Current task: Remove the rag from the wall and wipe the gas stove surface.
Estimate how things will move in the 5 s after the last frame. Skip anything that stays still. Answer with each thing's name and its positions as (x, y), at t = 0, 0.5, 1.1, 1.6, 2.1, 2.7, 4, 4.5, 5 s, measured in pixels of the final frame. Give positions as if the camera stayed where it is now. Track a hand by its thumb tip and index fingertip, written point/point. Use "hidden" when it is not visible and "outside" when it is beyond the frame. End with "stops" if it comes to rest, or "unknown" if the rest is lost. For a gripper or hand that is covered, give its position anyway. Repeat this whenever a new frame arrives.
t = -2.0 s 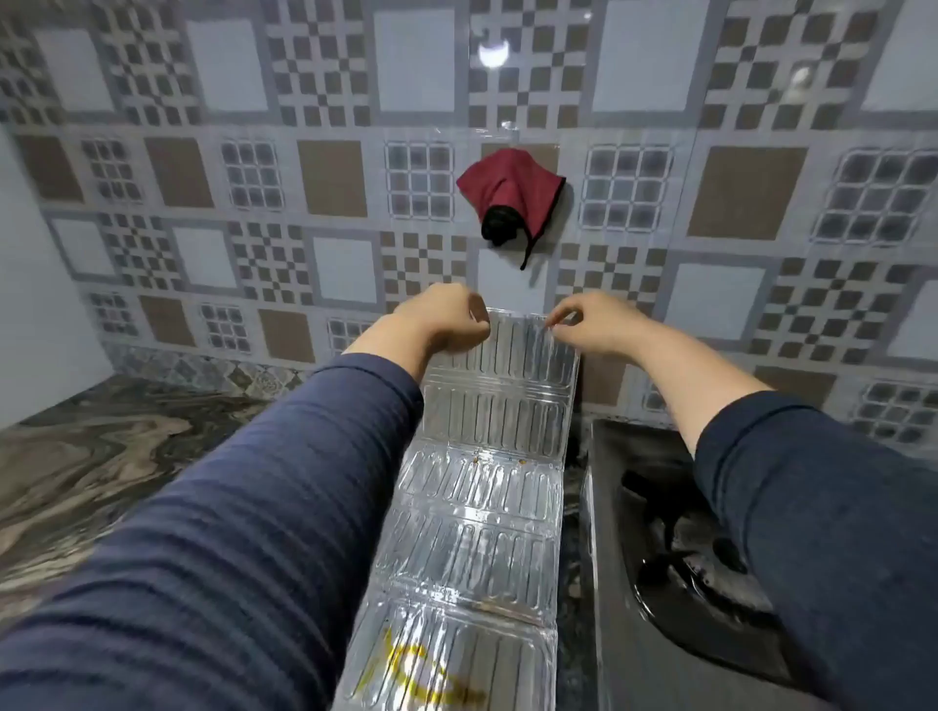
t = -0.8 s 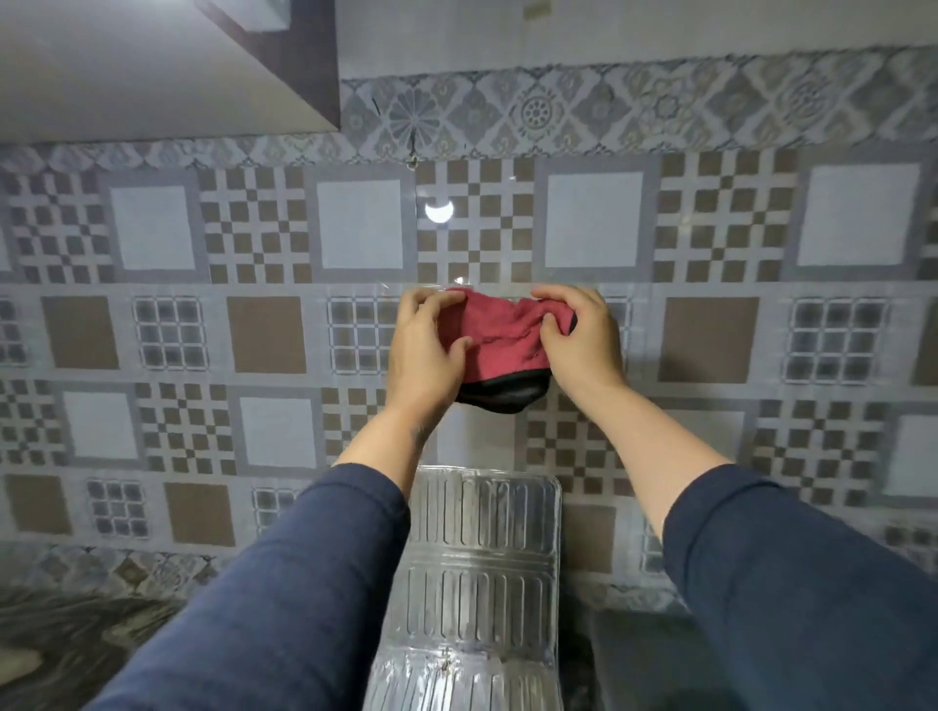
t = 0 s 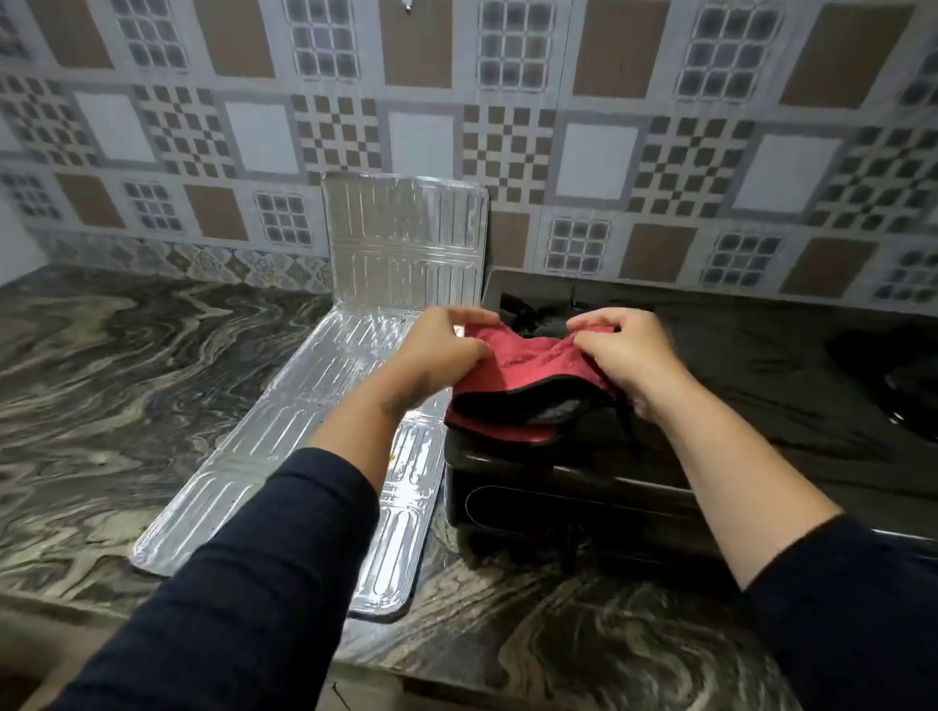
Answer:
red rag with black trim: (531, 378) (553, 437) (564, 457) (690, 478) (780, 451) (884, 478) outside outside (925, 480)
left hand: (479, 350)/(501, 318) (452, 406)/(476, 374) (468, 400)/(490, 392) (566, 419)/(585, 408) (609, 436)/(622, 412) (712, 457)/(712, 412) (831, 481)/(831, 450) (848, 477)/(843, 443) (778, 411)/(801, 410)
right hand: (573, 337)/(558, 323) (477, 429)/(460, 400) (505, 425)/(507, 391) (612, 434)/(617, 399) (677, 402)/(722, 383) (776, 428)/(816, 405) outside outside (822, 461)/(845, 434)

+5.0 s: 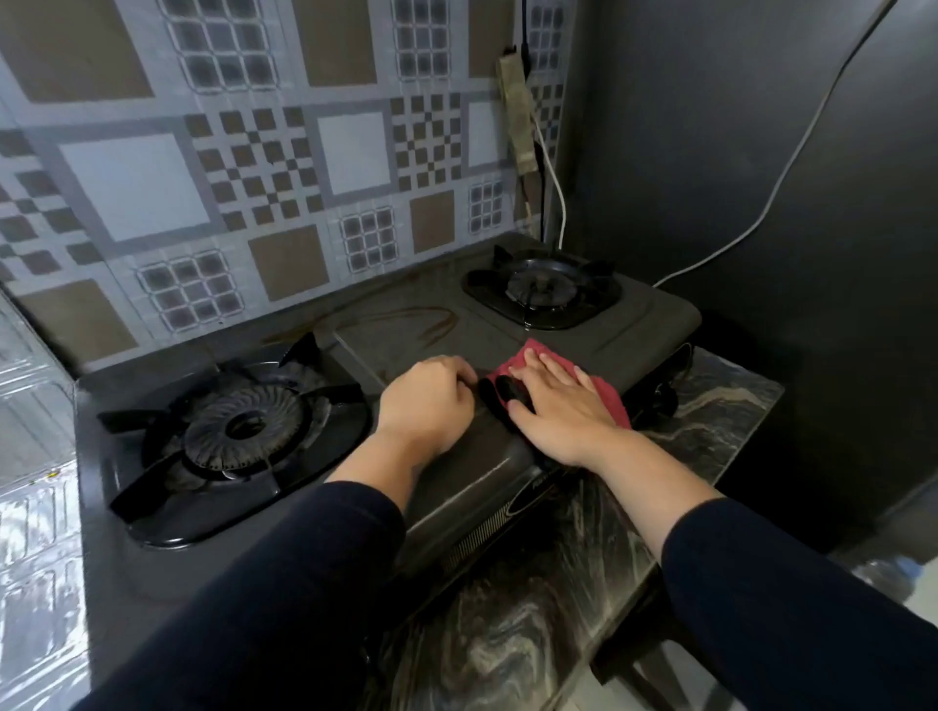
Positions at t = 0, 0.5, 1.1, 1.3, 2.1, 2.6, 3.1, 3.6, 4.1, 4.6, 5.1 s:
red rag with black trim: (564, 381) (460, 308) (428, 287) (425, 279) (496, 242) (383, 298) (391, 329) (278, 317) (177, 360) (184, 360) (337, 323)
left hand: (460, 378)/(474, 364) (379, 309)/(384, 293) (359, 288)/(335, 281) (374, 288)/(337, 282) (399, 286)/(338, 286) (342, 312)/(319, 298) (325, 323)/(311, 307) (228, 329)/(201, 314) (127, 377)/(69, 380) stops
right hand: (508, 397)/(508, 362) (405, 318)/(414, 291) (390, 298)/(399, 272) (391, 278)/(410, 256) (453, 245)/(494, 228) (350, 302)/(338, 289) (347, 354)/(329, 329) (252, 330)/(238, 316) (159, 374)/(133, 363) (147, 358)/(139, 359) (322, 333)/(307, 320)

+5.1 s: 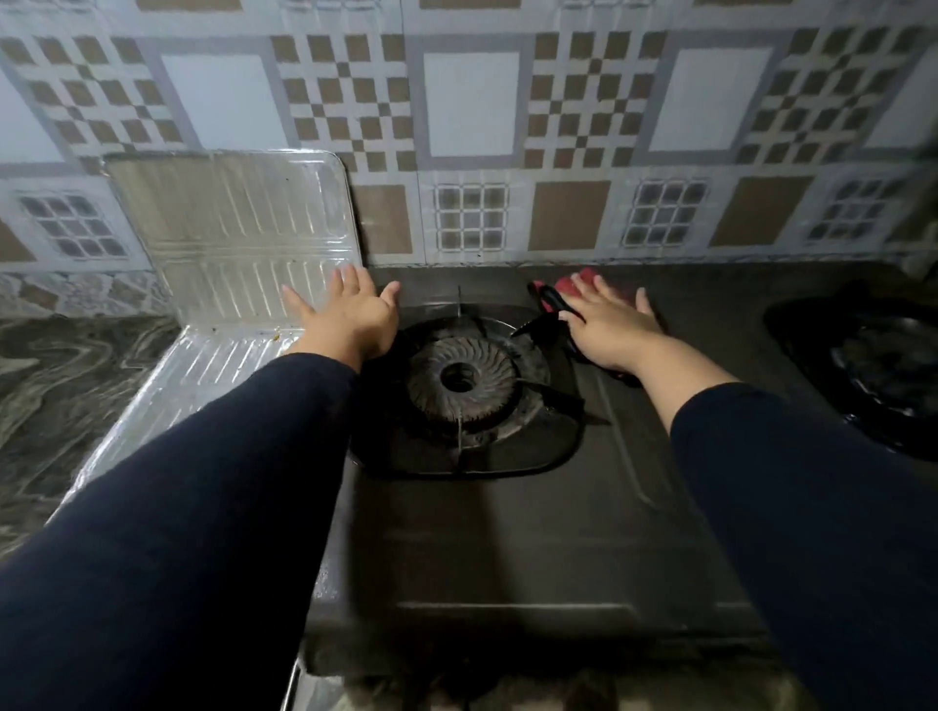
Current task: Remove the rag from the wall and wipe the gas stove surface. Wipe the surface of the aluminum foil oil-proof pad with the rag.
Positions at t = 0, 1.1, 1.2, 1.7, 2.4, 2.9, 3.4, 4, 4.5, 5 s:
red rag with black trim: (586, 305) (365, 569) (318, 581) outside outside (33, 624) (13, 627) (215, 517) (102, 687) (194, 531)
ribbed aluminum foil pad: (213, 359) (213, 359) (213, 359) (213, 359) (213, 359) (213, 359) (213, 359) (213, 359) (218, 506) (222, 505)
left hand: (389, 284)/(358, 265) (243, 413)/(234, 362) (175, 448)/(197, 451) outside outside outside outside outside outside outside
right hand: (566, 310)/(557, 288) (230, 529)/(238, 480) (180, 533)/(186, 480) outside outside outside outside (190, 530)/(197, 491) outside/(75, 651) (172, 545)/(179, 506)

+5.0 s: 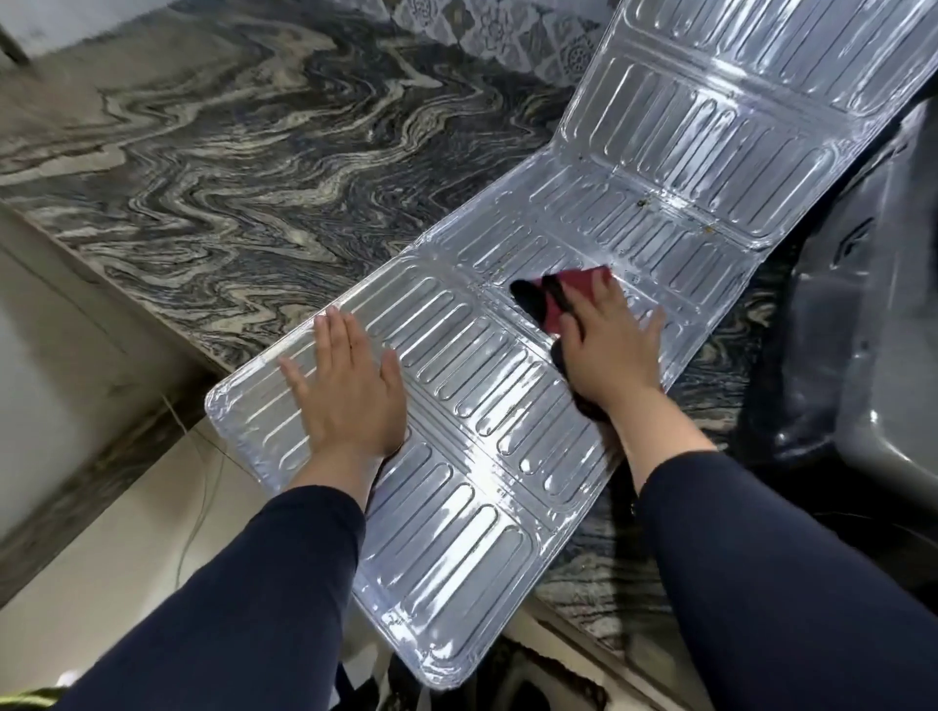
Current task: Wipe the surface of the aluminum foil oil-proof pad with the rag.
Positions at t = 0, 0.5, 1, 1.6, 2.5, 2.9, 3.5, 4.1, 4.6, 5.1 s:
red rag with black trim: (579, 311) (564, 323) (458, 357) (526, 214) (410, 294) (504, 223) (594, 288) (503, 361) (565, 299) (509, 324)
ribbed aluminum foil pad: (535, 301) (534, 298) (516, 333) (512, 362) (437, 388) (437, 412) (427, 414) (363, 376) (320, 391) (291, 367)
left hand: (384, 347)/(342, 310) (355, 343)/(311, 290) (370, 311)/(339, 274) (368, 311)/(335, 270) (359, 311)/(322, 275) (359, 309)/(323, 274) (362, 310)/(328, 274) (439, 295)/(420, 260) (428, 298)/(402, 257) (439, 255)/(417, 220)
right hand: (566, 312)/(567, 280) (543, 327)/(545, 292) (433, 369)/(417, 330) (518, 211)/(524, 188) (394, 295)/(382, 265) (490, 218)/(494, 194) (585, 290)/(593, 261) (475, 369)/(482, 325) (551, 303)/(560, 271) (500, 334)/(496, 296)

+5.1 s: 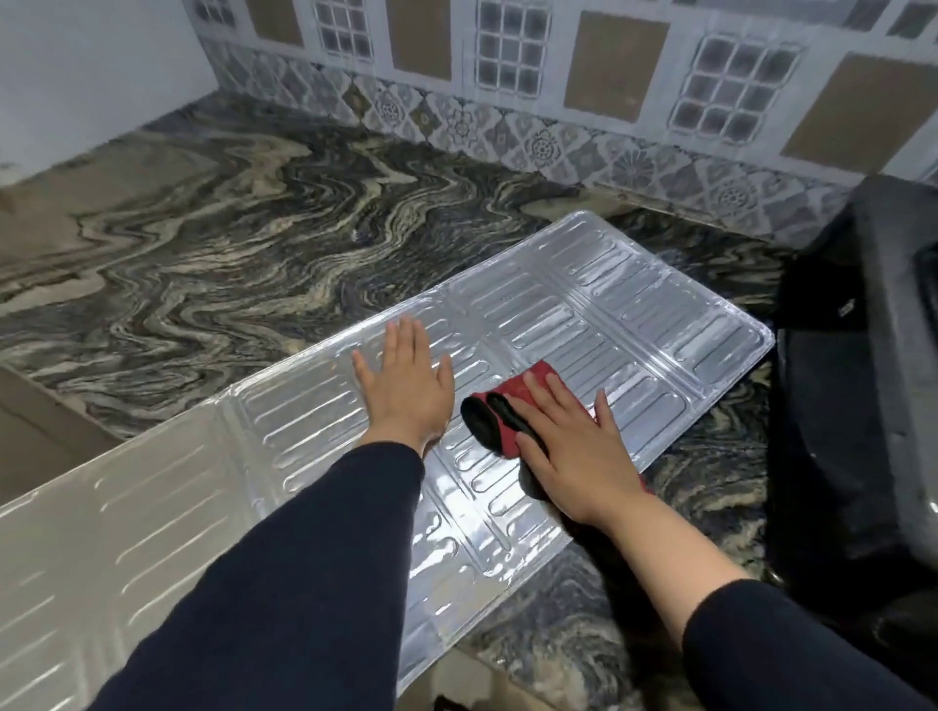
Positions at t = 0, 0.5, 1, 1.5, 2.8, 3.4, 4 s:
red rag with black trim: (525, 418) (454, 323) (483, 400) (496, 395) (480, 270) (517, 388) (603, 438)
ribbed aluminum foil pad: (300, 491) (297, 495) (255, 518) (234, 513) (217, 494) (215, 518) (219, 551)
left hand: (442, 351)/(414, 317) (431, 352)/(414, 322) (398, 368)/(379, 330) (414, 359)/(402, 323) (415, 354)/(400, 315) (413, 356)/(396, 316) (592, 418)/(554, 389)
right hand: (520, 431)/(506, 389) (441, 318)/(432, 295) (469, 413)/(462, 370) (496, 406)/(479, 368) (465, 273)/(474, 244) (510, 404)/(493, 365) (626, 447)/(643, 433)

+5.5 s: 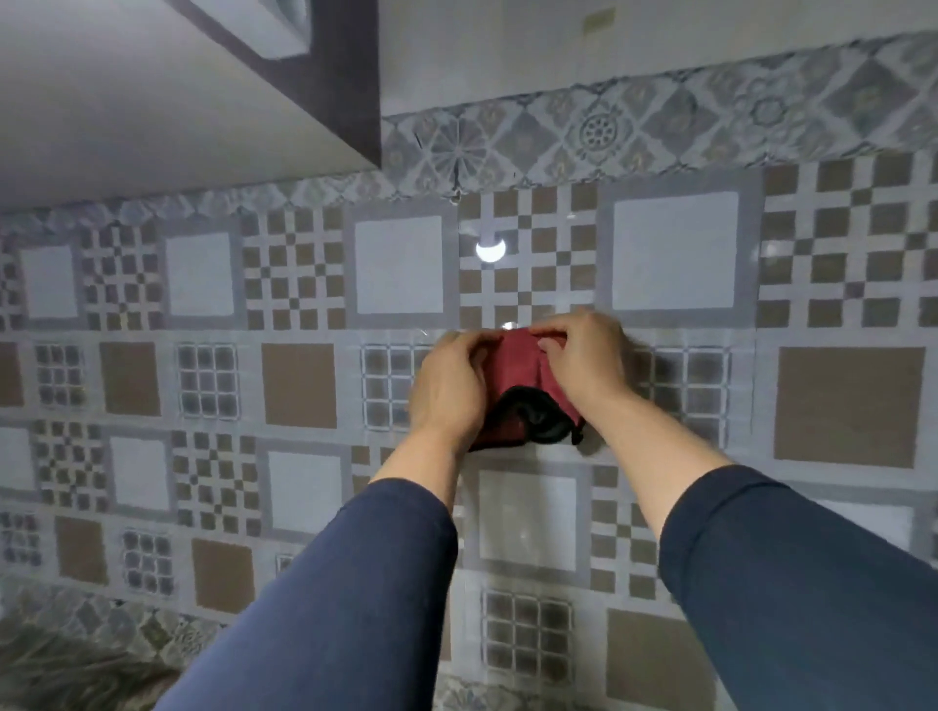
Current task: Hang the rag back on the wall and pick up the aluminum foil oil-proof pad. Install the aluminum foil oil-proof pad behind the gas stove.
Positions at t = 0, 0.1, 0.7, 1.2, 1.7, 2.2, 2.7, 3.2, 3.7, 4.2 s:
left hand: (473, 349)/(501, 328) (478, 348)/(502, 332) (394, 512)/(423, 496) outside outside outside unknown
right hand: (543, 336)/(527, 327) (539, 339)/(526, 328) (469, 469)/(462, 459) outside outside outside outside outside (641, 346)/(563, 341) outside

